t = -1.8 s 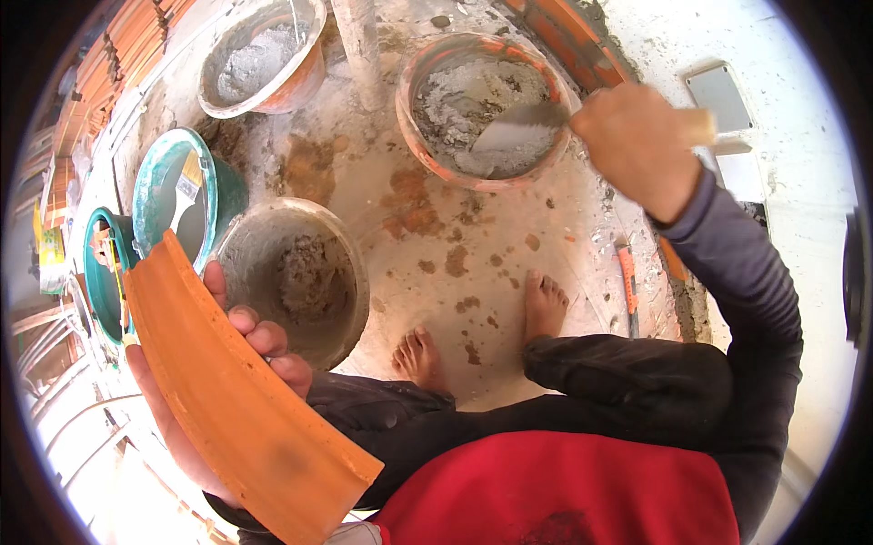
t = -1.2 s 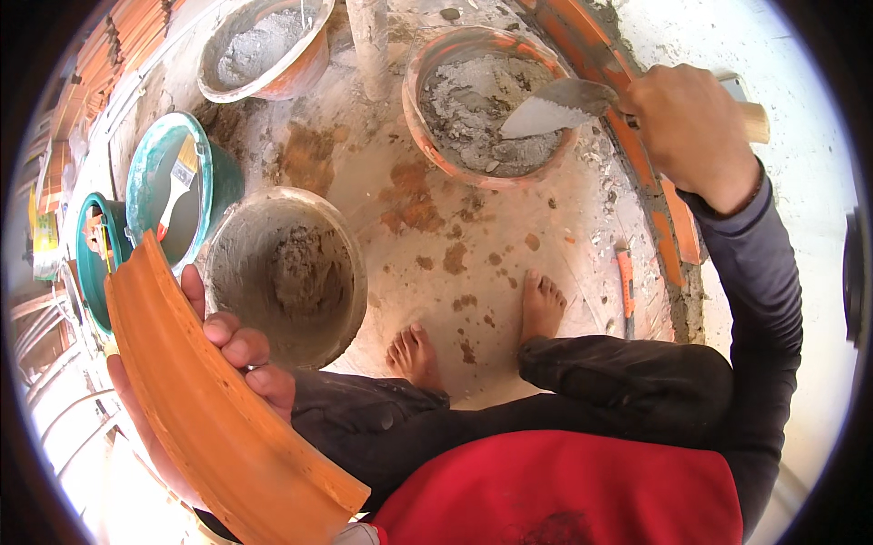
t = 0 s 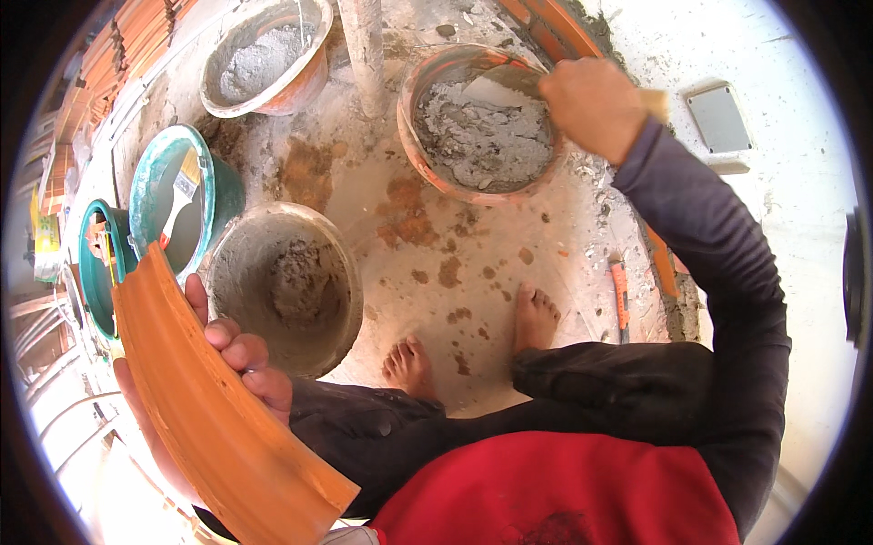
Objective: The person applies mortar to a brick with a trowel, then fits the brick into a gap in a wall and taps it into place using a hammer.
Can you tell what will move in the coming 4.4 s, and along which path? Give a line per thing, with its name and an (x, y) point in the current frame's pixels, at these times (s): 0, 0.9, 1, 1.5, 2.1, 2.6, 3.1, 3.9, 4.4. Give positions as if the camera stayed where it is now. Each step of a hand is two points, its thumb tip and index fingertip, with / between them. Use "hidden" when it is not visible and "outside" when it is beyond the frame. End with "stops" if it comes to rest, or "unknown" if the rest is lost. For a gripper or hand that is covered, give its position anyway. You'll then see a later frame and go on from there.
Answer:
orange ribbed clay brick: (218, 411) (212, 425) (215, 421) (211, 425) (211, 429) (201, 456) (212, 467) (207, 472) (207, 477)
steel trowel with wooden handle: (518, 90) (514, 122) (521, 147) (525, 130) (522, 136) (534, 123) (554, 113) (535, 99) (544, 104)
left hand: (124, 359)/(193, 274) (119, 377)/(181, 295) (120, 373)/(182, 289) (117, 382)/(180, 299) (116, 384)/(172, 299) (127, 447)/(148, 351) (153, 486)/(146, 394) (153, 487)/(148, 390) (156, 463)/(140, 379)
right hand: (562, 93)/(563, 94) (586, 121)/(585, 121) (579, 150)/(579, 150) (579, 142)/(584, 142) (584, 147)/(582, 144) (601, 131)/(596, 124) (601, 118)/(613, 109) (584, 111)/(596, 99) (604, 118)/(603, 100)

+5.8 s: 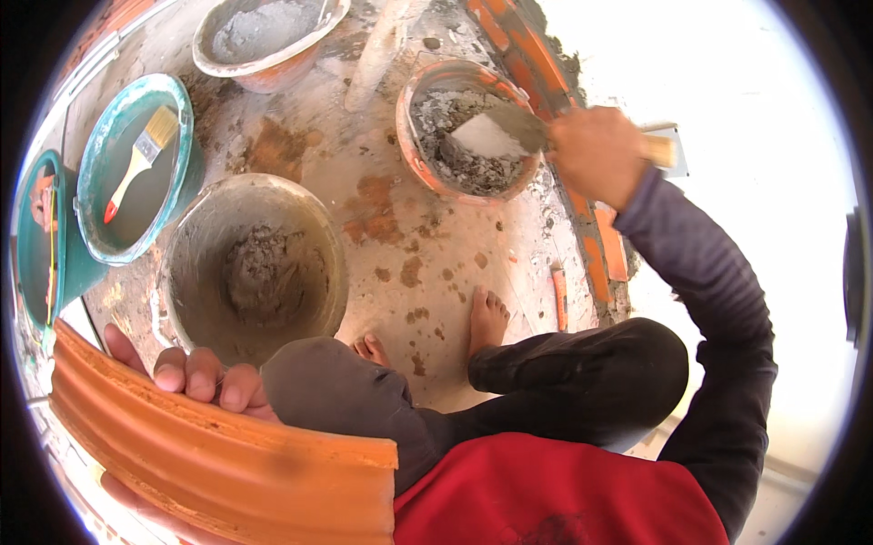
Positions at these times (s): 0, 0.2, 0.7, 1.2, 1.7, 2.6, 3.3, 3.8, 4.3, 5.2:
orange ribbed clay brick: (211, 461) (231, 435) (333, 373) (396, 379) (482, 461) (407, 320) (433, 305) (437, 298) (440, 302) (441, 287)
steel trowel with wooden handle: (521, 132) (513, 148) (518, 193) (539, 245) (522, 199) (566, 191) (520, 170) (531, 122) (543, 155) (528, 137)
left hand: (105, 466)/(118, 306) (99, 435)/(141, 272) (164, 332)/(289, 189) (261, 402)/(319, 196) (608, 460)/(392, 174) (358, 284)/(392, 275) (405, 283)/(421, 268) (413, 276)/(429, 268) (412, 280)/(443, 283) (414, 267)/(436, 257)
right hand: (559, 158)/(570, 149) (559, 170)/(560, 164) (535, 241)/(542, 234) (559, 278)/(562, 273) (544, 227)/(546, 251) (610, 211)/(607, 199) (566, 182)/(576, 176) (577, 106)/(585, 99) (562, 121)/(582, 120) (581, 147)/(574, 137)

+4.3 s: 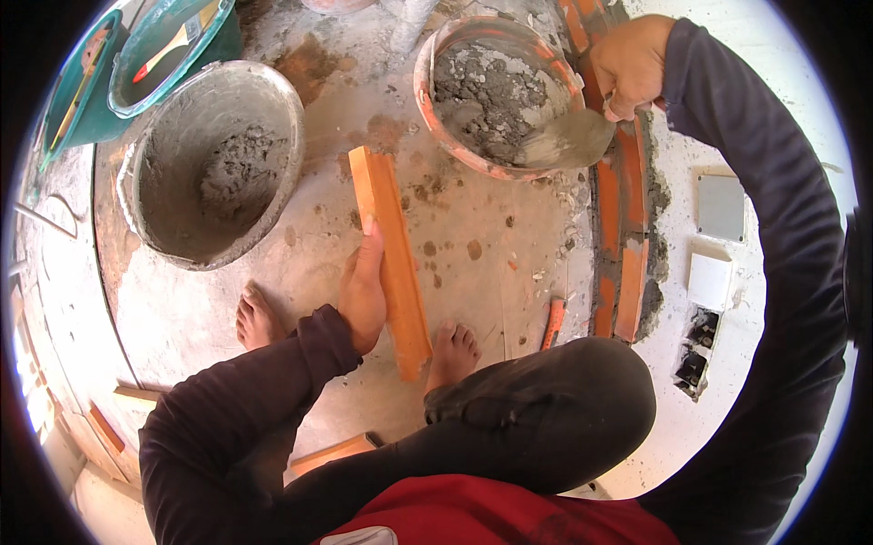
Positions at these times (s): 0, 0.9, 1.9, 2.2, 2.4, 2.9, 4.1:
orange ribbed clay brick: (393, 262) (401, 245) (405, 240) (395, 243) (372, 246) (296, 274) (391, 198)
steel trowel with wooden handle: (576, 139) (565, 115) (543, 124) (558, 72) (498, 60) (540, 74) (530, 132)
left hand: (365, 220)/(408, 244) (372, 204)/(412, 213) (378, 198)/(416, 207) (360, 197)/(406, 210) (339, 193)/(386, 214) (250, 189)/(323, 214) (360, 132)/(406, 153)
right hand: (608, 105)/(633, 112) (624, 146)/(619, 134) (603, 155)/(601, 144) (631, 115)/(624, 96) (584, 105)/(571, 88) (605, 122)/(606, 120) (570, 151)/(587, 148)

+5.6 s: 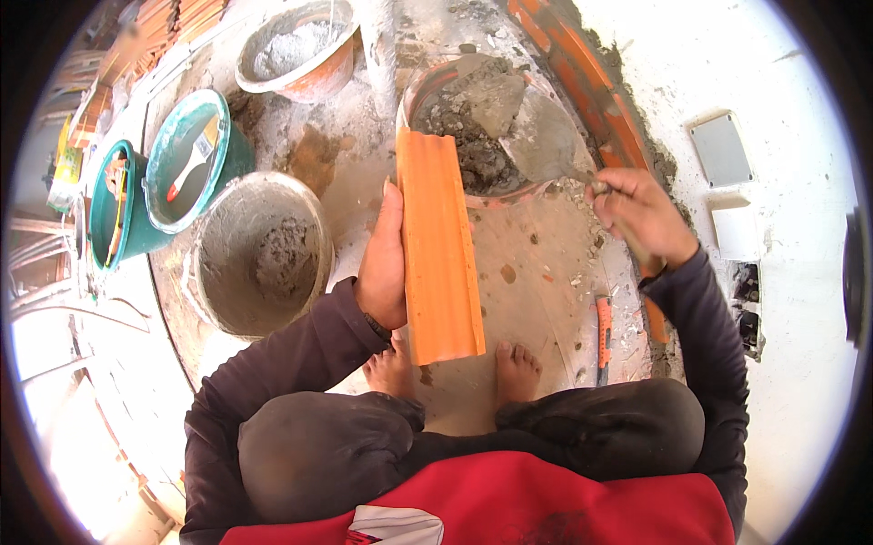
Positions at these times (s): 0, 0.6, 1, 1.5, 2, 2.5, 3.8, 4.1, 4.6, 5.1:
orange ribbed clay brick: (439, 245) (482, 254) (478, 267) (467, 242) (455, 210) (447, 210) (363, 223) (366, 225) (342, 229) (385, 220)
steel trowel with wooden handle: (546, 143) (558, 173) (558, 201) (551, 210) (588, 171) (615, 145) (506, 142) (516, 152) (526, 166) (553, 151)
left hand: (386, 184)/(458, 197) (438, 154)/(527, 193) (432, 167)/(524, 201) (415, 155)/(509, 187) (399, 145)/(471, 162) (384, 140)/(473, 160) (297, 187)/(362, 165) (301, 187)/(364, 166) (297, 192)/(349, 165) (331, 170)/(392, 162)
right hand: (597, 196)/(594, 207) (552, 226)/(565, 223) (549, 229)/(552, 210) (556, 237)/(557, 215) (620, 227)/(626, 206) (622, 249)/(630, 240) (550, 146)/(553, 142) (561, 147)/(557, 140) (552, 162)/(562, 163) (613, 187)/(602, 194)

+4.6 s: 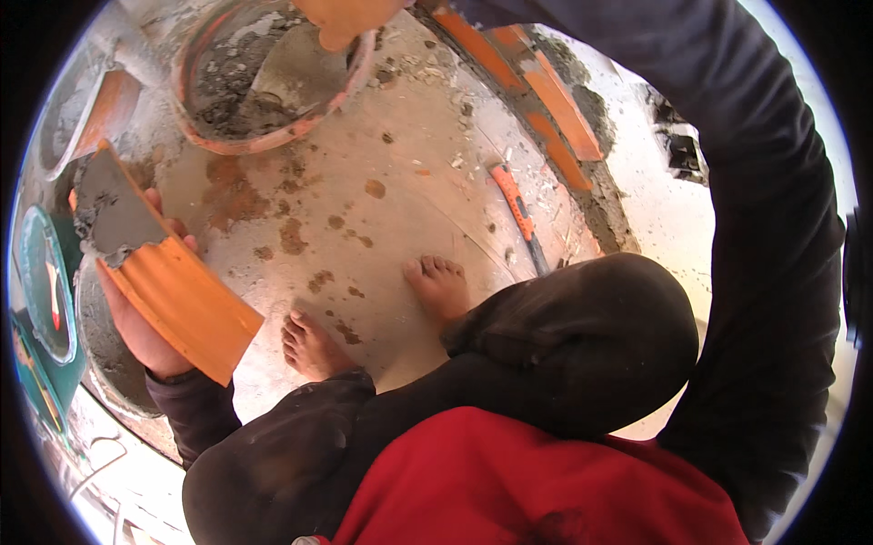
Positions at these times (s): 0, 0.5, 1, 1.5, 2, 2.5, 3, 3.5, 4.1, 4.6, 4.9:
orange ribbed clay brick: (157, 266) (183, 229) (213, 168) (176, 202) (134, 243) (155, 249) (157, 229) (160, 157) (148, 188) (159, 254) (118, 364)
steel trowel with wooden handle: (303, 68) (334, 32) (343, 72) (390, 125) (290, 31) (301, 68) (312, 51) (335, 91) (383, 70) (238, 110) (222, 39)
left hand: (101, 265)/(127, 199) (115, 218)/(158, 165) (130, 114)/(189, 59) (87, 164)/(142, 87) (77, 246)/(84, 178) (92, 253)/(109, 191) (98, 228)/(115, 174) (80, 140)/(128, 73) (84, 172)/(117, 113) (87, 236)/(116, 171) (67, 375)/(74, 317)
right hand: (333, 44)/(352, 40) (431, 34)/(422, 51) (385, 122)/(380, 104) (417, 141)/(400, 111) (369, 7)/(371, 3) (349, 38)/(357, 25) (409, 44)/(414, 53) (388, 127)/(377, 99) (426, 93)/(420, 84) (338, 65)/(395, 75) (325, 23)/(353, 29)

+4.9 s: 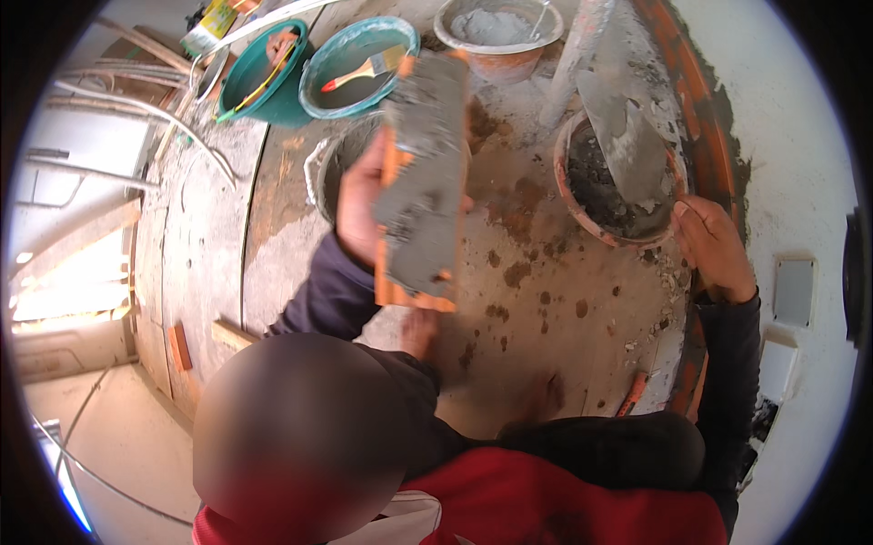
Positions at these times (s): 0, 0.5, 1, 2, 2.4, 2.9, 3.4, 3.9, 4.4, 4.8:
orange ribbed clay brick: (423, 184) (284, 198) (301, 200) hidden hidden hidden hidden (314, 191) (310, 197) (311, 186)
steel trowel with wooden handle: (636, 157) (451, 146) (403, 178) (573, 242) (611, 474) (647, 495) (636, 317) (440, 94) (417, 206) (437, 215)
left hand: (380, 125)/(444, 132) (247, 177)/(274, 157) (273, 184)/(291, 168) unknown
right hand: (678, 216)/(681, 231) (514, 151)/(525, 147) (424, 176)/(437, 176) (610, 327)/(622, 333) (593, 525)/(596, 530) (621, 530)/(618, 536) (644, 402)/(662, 385) (416, 160)/(426, 151) (441, 209)/(458, 201) (472, 227)/(488, 214)

